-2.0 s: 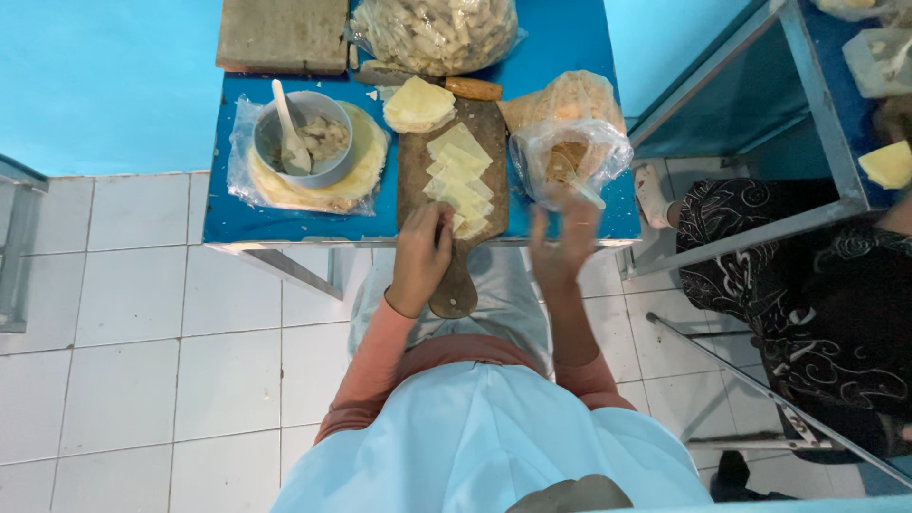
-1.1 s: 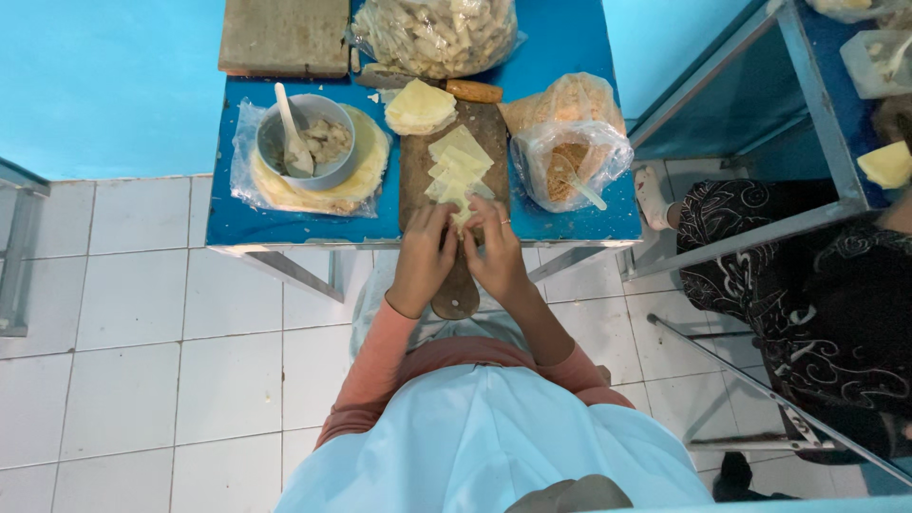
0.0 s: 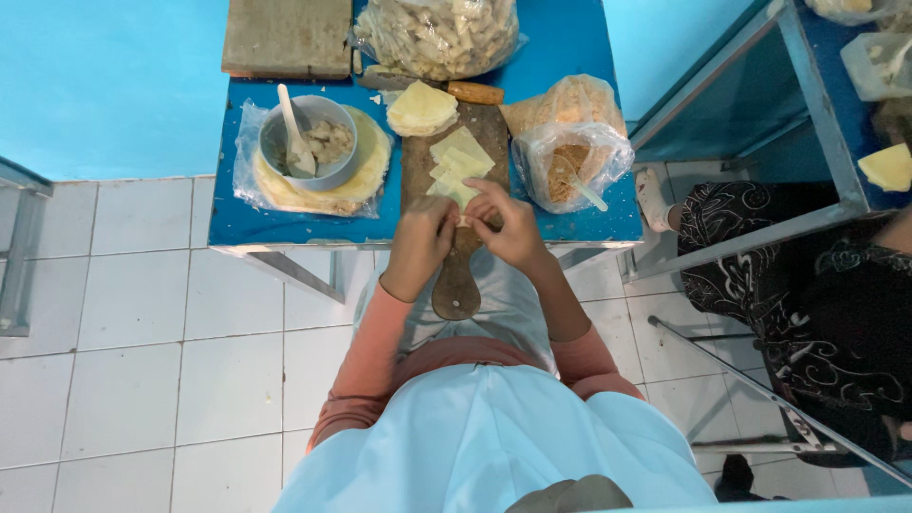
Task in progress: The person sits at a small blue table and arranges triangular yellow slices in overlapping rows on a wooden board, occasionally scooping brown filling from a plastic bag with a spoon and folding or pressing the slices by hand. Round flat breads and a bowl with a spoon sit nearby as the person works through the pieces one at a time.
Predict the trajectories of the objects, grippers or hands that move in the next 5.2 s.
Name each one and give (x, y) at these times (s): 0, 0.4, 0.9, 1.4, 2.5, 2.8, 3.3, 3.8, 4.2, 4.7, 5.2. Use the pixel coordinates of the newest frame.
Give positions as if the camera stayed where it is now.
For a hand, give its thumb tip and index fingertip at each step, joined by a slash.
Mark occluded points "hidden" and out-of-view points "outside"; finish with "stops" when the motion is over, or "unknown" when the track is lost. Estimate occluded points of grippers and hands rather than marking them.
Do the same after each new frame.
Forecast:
small translucent plastic spoon: (581, 187) (581, 187) (581, 187) (581, 187) (581, 187) (581, 187) (581, 187) (588, 165) (579, 167) (586, 169) (507, 204)
triangular yellow pastry wrapper: (463, 221) (459, 222) (461, 219) (459, 217) (478, 193) hidden hidden hidden hidden hidden hidden
left hand: (453, 220)/(453, 213) (453, 229)/(454, 219) (449, 216)/(448, 208) (447, 211)/(447, 206) (453, 202)/(433, 173) (434, 197)/(418, 175) (437, 206)/(423, 191) (449, 218)/(436, 206) (443, 207)/(434, 189) (441, 214)/(433, 192) (436, 208)/(429, 190)
right hand: (469, 220)/(466, 181) (469, 228)/(462, 184) (468, 213)/(456, 171) (463, 207)/(452, 174) (481, 196)/(493, 138) (531, 66)/outside (576, 184)/(602, 149) (601, 178)/(616, 148) (595, 180)/(605, 150) (627, 172)/(640, 148) (546, 201)/(551, 178)

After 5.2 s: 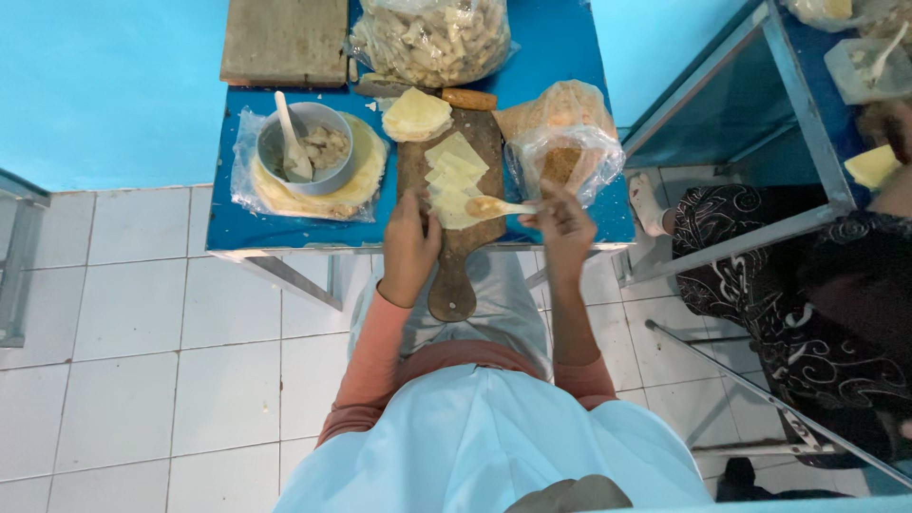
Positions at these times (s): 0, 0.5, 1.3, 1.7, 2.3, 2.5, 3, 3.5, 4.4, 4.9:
small translucent plastic spoon: (502, 208) (467, 209) (567, 187) stops
left hand: (432, 214)/(425, 195) (442, 206)/(433, 193) (448, 219)/(448, 207) (449, 220)/(449, 214) (450, 218)/(449, 207) (449, 219)/(451, 204) (447, 228)/(451, 215) (448, 219)/(450, 213) (448, 216)/(448, 209) (441, 204)/(444, 199)
right hand: (541, 205)/(545, 183) (503, 230)/(500, 222) (505, 215)/(512, 191) (481, 217)/(494, 176) (467, 216)/(478, 176) (461, 220)/(465, 183) (469, 224)/(462, 182) (464, 219)/(468, 176) (460, 213)/(453, 167) (457, 208)/(449, 166)

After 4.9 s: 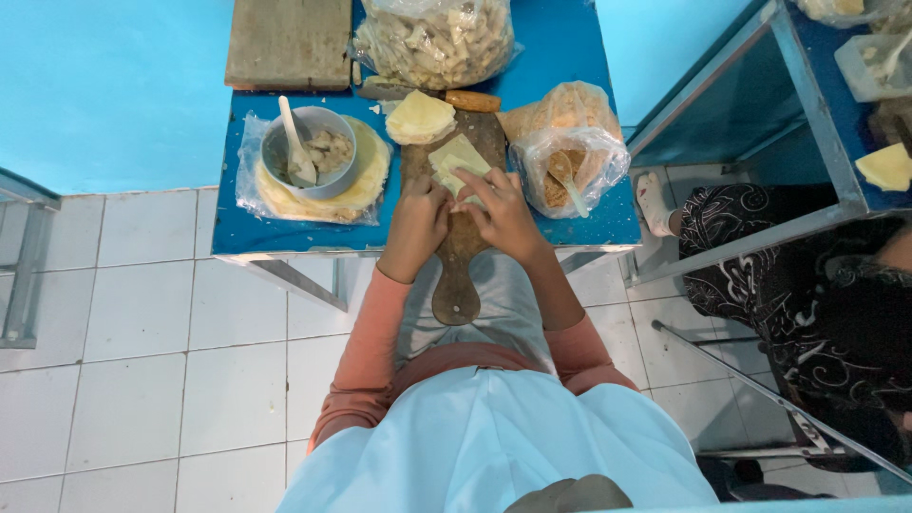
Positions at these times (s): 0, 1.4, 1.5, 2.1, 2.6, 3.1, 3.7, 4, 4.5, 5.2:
left hand: (445, 205)/(448, 200) (447, 201)/(444, 199) (449, 202)/(445, 201) (448, 201)/(445, 200) (449, 201)/(447, 199) (450, 201)/(447, 199) (448, 198)/(447, 193) (445, 197)/(444, 192) (441, 203)/(434, 167) (464, 206)/(442, 173)
right hand: (461, 209)/(453, 168) (479, 207)/(474, 176) (478, 206)/(476, 175) (471, 210)/(460, 182) (469, 209)/(466, 176) (476, 214)/(471, 181) (464, 196)/(448, 161) (458, 194)/(449, 157) (463, 178)/(470, 129) (472, 205)/(478, 151)

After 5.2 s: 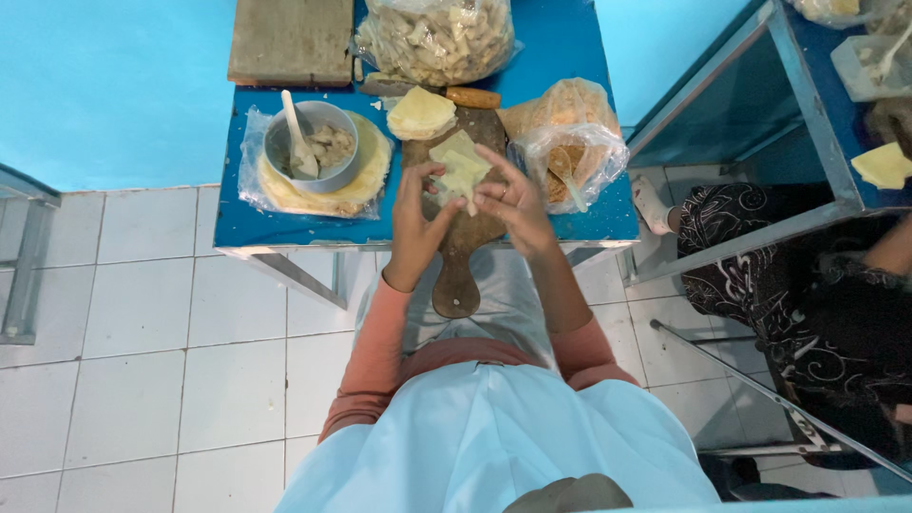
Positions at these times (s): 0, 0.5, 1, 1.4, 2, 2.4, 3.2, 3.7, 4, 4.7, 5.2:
small translucent plastic spoon: (570, 184) (570, 184) (570, 184) (587, 171) (576, 169) (579, 171) (485, 199) (460, 200) (593, 196) (576, 189) (576, 189)
left hand: (464, 202)/(442, 169) (433, 197)/(420, 175) (447, 199)/(430, 180) (446, 185)/(436, 180) (435, 199)/(426, 180) (442, 199)/(426, 193) (424, 202)/(420, 198) (425, 202)/(421, 195) (436, 202)/(433, 193) (441, 205)/(441, 187) (443, 208)/(444, 197)
right hand: (472, 202)/(478, 148) (533, 18)/outside (585, 184)/(608, 155) (598, 177)/(611, 155) (591, 173)/(599, 153) (610, 172)/(628, 151) (522, 195)/(535, 175) (501, 220)/(493, 210) (609, 206)/(622, 196) (475, 214)/(483, 180) (464, 204)/(477, 162)

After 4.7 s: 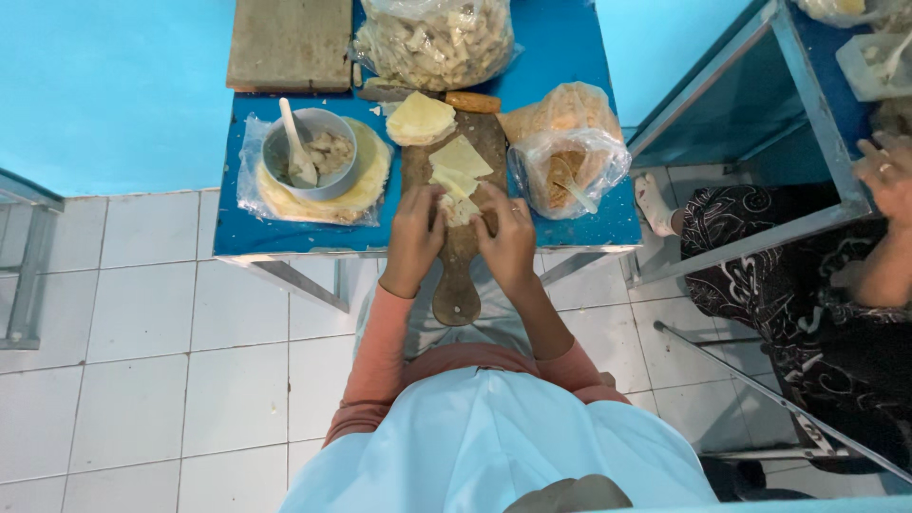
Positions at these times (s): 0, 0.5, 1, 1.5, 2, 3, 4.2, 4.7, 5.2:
left hand: (441, 209)/(441, 192) (444, 212)/(445, 201) (443, 213)/(444, 206) (444, 222)/(443, 207) (447, 227)/(447, 221) (445, 227)/(445, 218) (442, 209)/(440, 207) (440, 208)/(439, 205) (437, 202)/(437, 195)
right hand: (476, 218)/(483, 184) (465, 208)/(477, 166) (462, 222)/(464, 177) (458, 210)/(458, 173) (463, 223)/(462, 189) (458, 223)/(450, 186) (456, 219)/(450, 181) (456, 214)/(446, 181) (448, 205)/(440, 173)

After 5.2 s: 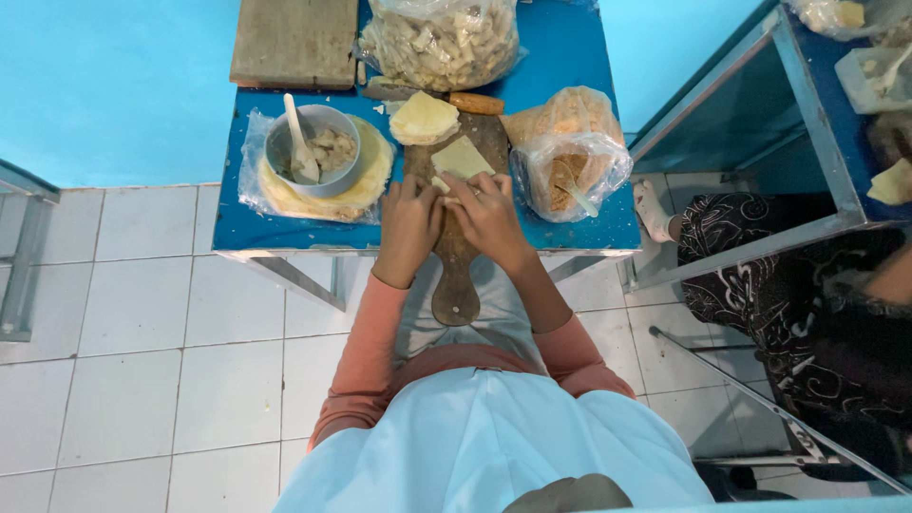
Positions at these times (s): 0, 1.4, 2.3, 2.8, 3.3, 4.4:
triangular yellow pastry wrapper: (450, 201) (494, 174) hidden hidden hidden hidden
triangular yellow pastry wrapper: (440, 185) (455, 199) (457, 200) (469, 202) stops
left hand: (437, 202)/(437, 195) (442, 206)/(432, 195) (443, 211)/(438, 203) (457, 208)/(446, 176) (449, 212)/(442, 203) (444, 213)/(443, 204)
right hand: (448, 205)/(441, 173) (511, 178)/(489, 125) (467, 200)/(458, 165) (483, 190)/(489, 150) (514, 207)/(524, 183) (586, 184)/(594, 165)

